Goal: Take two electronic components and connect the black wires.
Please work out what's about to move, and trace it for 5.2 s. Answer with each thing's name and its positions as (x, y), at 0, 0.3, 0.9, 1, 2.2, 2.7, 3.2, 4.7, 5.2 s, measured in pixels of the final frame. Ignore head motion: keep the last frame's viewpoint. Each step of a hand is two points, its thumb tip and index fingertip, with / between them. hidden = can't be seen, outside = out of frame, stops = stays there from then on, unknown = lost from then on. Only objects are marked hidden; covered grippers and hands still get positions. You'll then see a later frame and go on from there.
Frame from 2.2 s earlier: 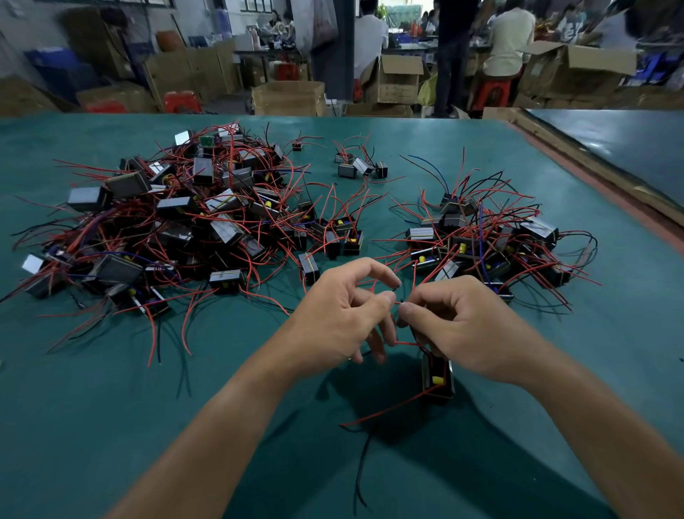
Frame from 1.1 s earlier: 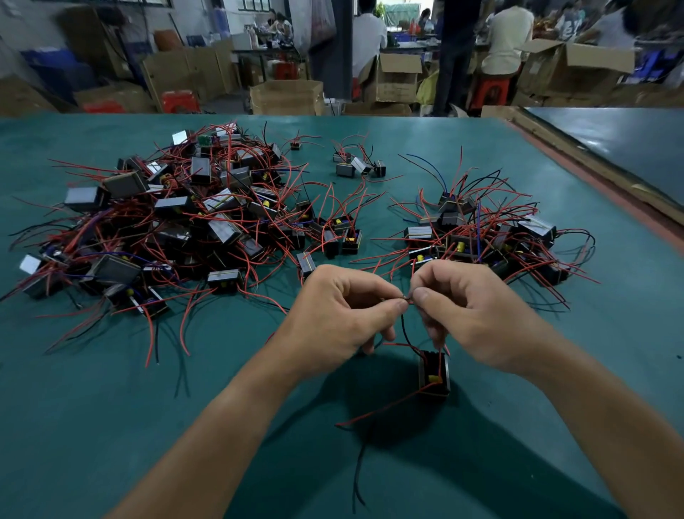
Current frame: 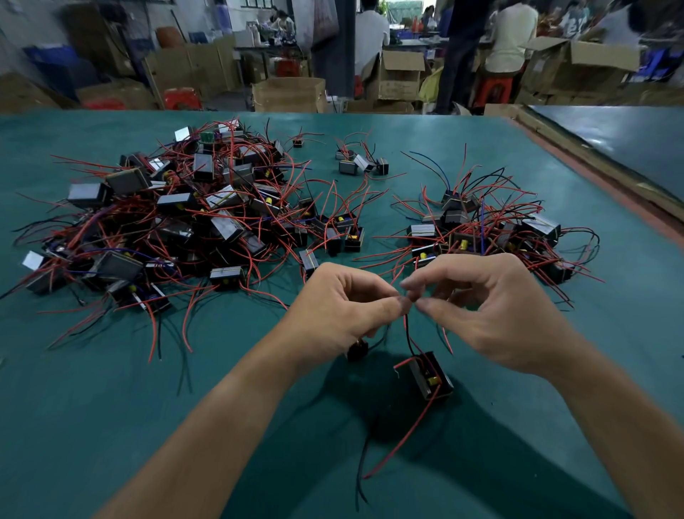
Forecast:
left hand: (402, 303)/(400, 313) (412, 312)/(405, 311) (402, 305)/(402, 310) (404, 304)/(404, 310) (401, 304)/(400, 318) (409, 317)/(407, 327) (417, 322)/(406, 332) (415, 317)/(411, 328) (411, 315)/(414, 323)
right hand: (415, 301)/(403, 293) (411, 303)/(402, 295) (410, 300)/(408, 302) (410, 299)/(410, 306) (416, 299)/(419, 308) (417, 304)/(421, 313) (425, 312)/(424, 312) (413, 298)/(416, 307) (411, 298)/(418, 310)

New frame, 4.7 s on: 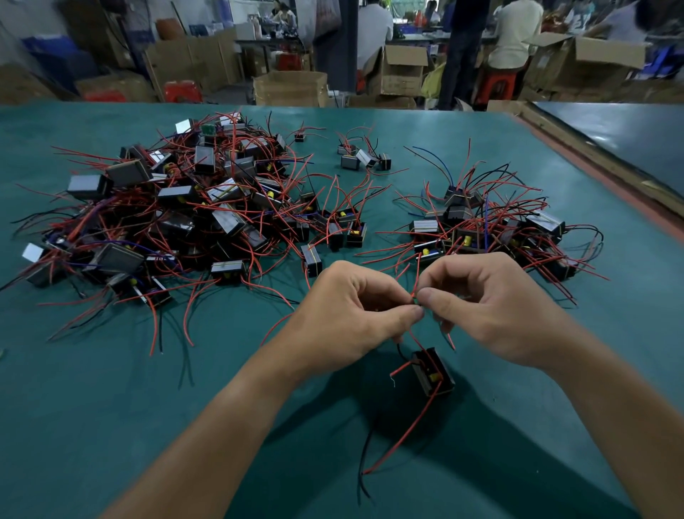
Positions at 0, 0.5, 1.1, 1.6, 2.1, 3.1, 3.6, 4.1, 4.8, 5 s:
left hand: (418, 312)/(414, 323) (414, 309)/(417, 318) (402, 301)/(407, 314) (416, 309)/(414, 321) (403, 296)/(404, 307) (405, 296)/(405, 312) (401, 291)/(399, 305) (406, 294)/(407, 309) (407, 296)/(410, 309) (407, 301)/(409, 314)
right hand: (416, 293)/(419, 302) (414, 293)/(421, 305) (415, 298)/(406, 306) (417, 310)/(429, 326) (408, 296)/(410, 299) (411, 302)/(419, 301) (406, 293)/(416, 298) (412, 293)/(420, 304) (415, 304)/(417, 301) (416, 303)/(414, 300)

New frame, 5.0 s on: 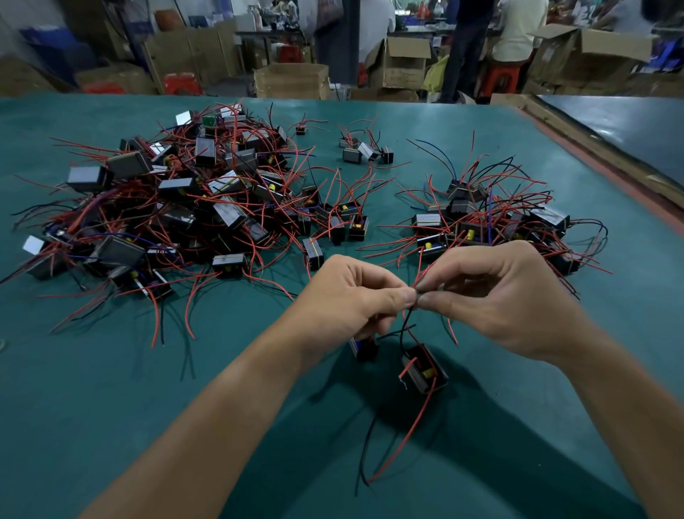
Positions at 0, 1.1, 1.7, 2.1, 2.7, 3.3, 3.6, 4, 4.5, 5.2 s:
black electronic module with red and black wires: (424, 369) (423, 369) (425, 369) (420, 364) (421, 368) (430, 363) (425, 363) (408, 358) stops
black electronic module with red and black wires: (363, 347) (364, 346) (369, 352) (360, 346) (358, 344) (371, 350) (374, 349) (373, 344) (372, 344) (379, 344)
left hand: (410, 295)/(411, 308) (405, 285)/(407, 298) (415, 289)/(408, 306) (390, 266)/(400, 285) (381, 278)/(382, 281) (391, 314)/(395, 291) (370, 294)/(396, 292) (346, 293)/(389, 280) (396, 293)/(358, 279) (407, 298)/(407, 270)
right hand: (419, 296)/(417, 293) (413, 285)/(418, 286) (420, 289)/(442, 299) (403, 385)/(402, 371) (398, 338)/(413, 353) (424, 287)/(420, 283) (429, 276)/(422, 283) (428, 282)/(426, 288) stops

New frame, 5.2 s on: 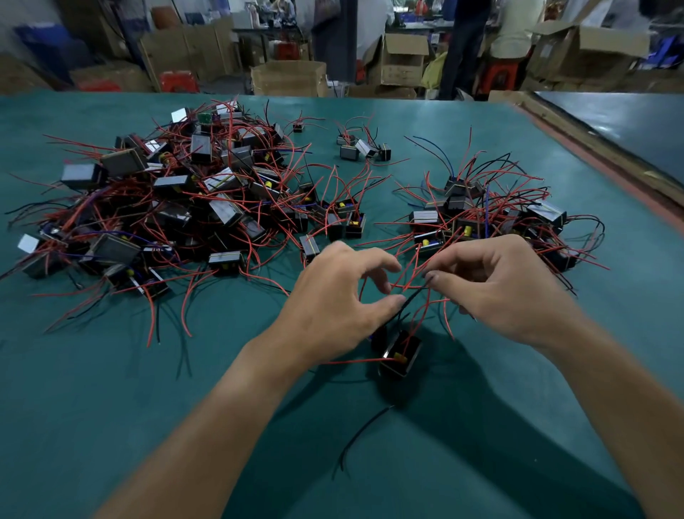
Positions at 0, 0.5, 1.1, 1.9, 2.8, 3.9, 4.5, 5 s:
black electronic module with red and black wires: (376, 340) (364, 349) (375, 348) (362, 355) (362, 352) (362, 356) stops
left hand: (404, 295)/(404, 266) (401, 293)/(394, 299) (399, 296)/(414, 274) (396, 260)/(413, 243) (403, 280)/(415, 273) (404, 285)/(408, 291) (399, 279)/(410, 278) (414, 290)/(413, 289)
right hand: (423, 276)/(424, 284) (421, 275)/(427, 288) (417, 277)/(418, 280) (422, 278)/(426, 289) (408, 277)/(417, 281) (417, 275)/(422, 285) (416, 276)/(416, 278) (411, 280)/(408, 281)

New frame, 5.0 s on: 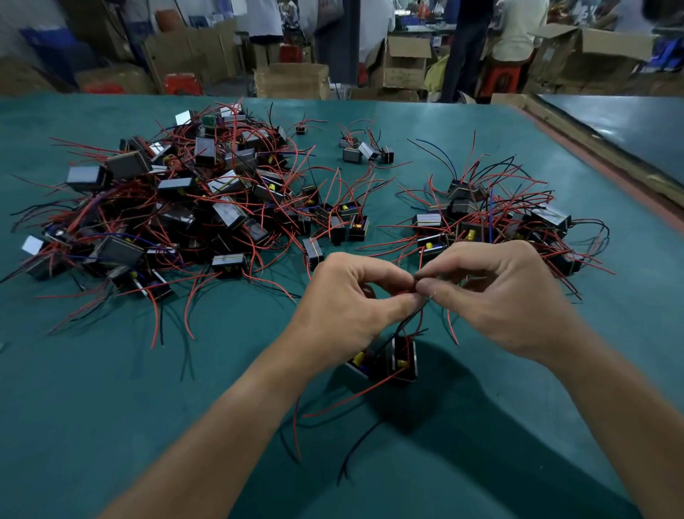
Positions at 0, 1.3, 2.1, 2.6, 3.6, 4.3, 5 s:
left hand: (420, 295)/(418, 294) (420, 286)/(428, 294) (415, 292)/(424, 310) (414, 293)/(422, 297) (437, 307)/(436, 300) (423, 293)/(424, 302) (421, 296)/(424, 308)
right hand: (416, 285)/(413, 285) (420, 281)/(428, 290) (413, 285)/(419, 288) (418, 282)/(420, 282) (431, 288)/(433, 309) (418, 280)/(419, 291) (423, 291)/(430, 308)

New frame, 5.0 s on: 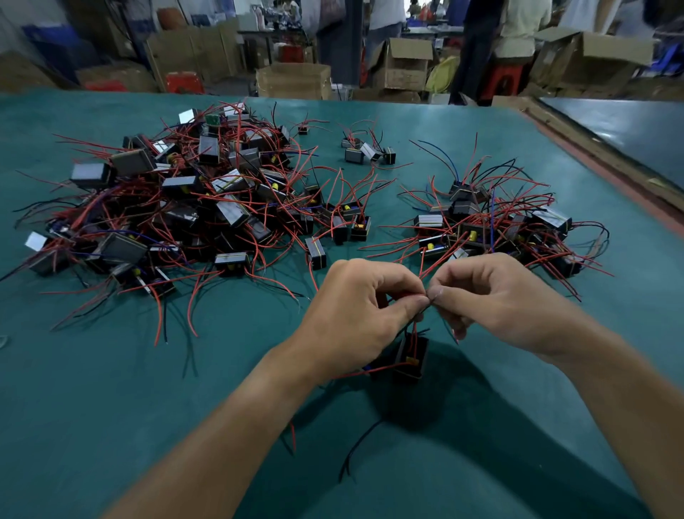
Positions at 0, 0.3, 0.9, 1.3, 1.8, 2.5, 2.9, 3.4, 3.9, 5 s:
black electronic module with red and black wires: (410, 357) (411, 358) (411, 358) (411, 357) (403, 369) (404, 371) (406, 363) (404, 363) (401, 367) (397, 380)
black electronic module with red and black wires: (379, 362) (380, 362) (378, 363) (376, 363) (363, 360) (363, 361) (366, 359) (360, 358) (355, 358) (363, 362)
left hand: (423, 295)/(426, 306) (426, 295)/(425, 304) (422, 298)/(422, 303) (421, 292)/(416, 303) (410, 295)/(414, 302) (414, 293)/(416, 300) (411, 288)/(413, 295) (423, 292)/(425, 294) (405, 290)/(410, 298) (415, 303)/(413, 309)
right hand: (425, 290)/(432, 307) (423, 289)/(432, 309) (419, 290)/(426, 314) (417, 289)/(424, 301) (418, 290)/(421, 297) (417, 295)/(420, 293) (418, 286)/(415, 288) (424, 291)/(433, 309) (415, 293)/(415, 292) (426, 307)/(433, 319)

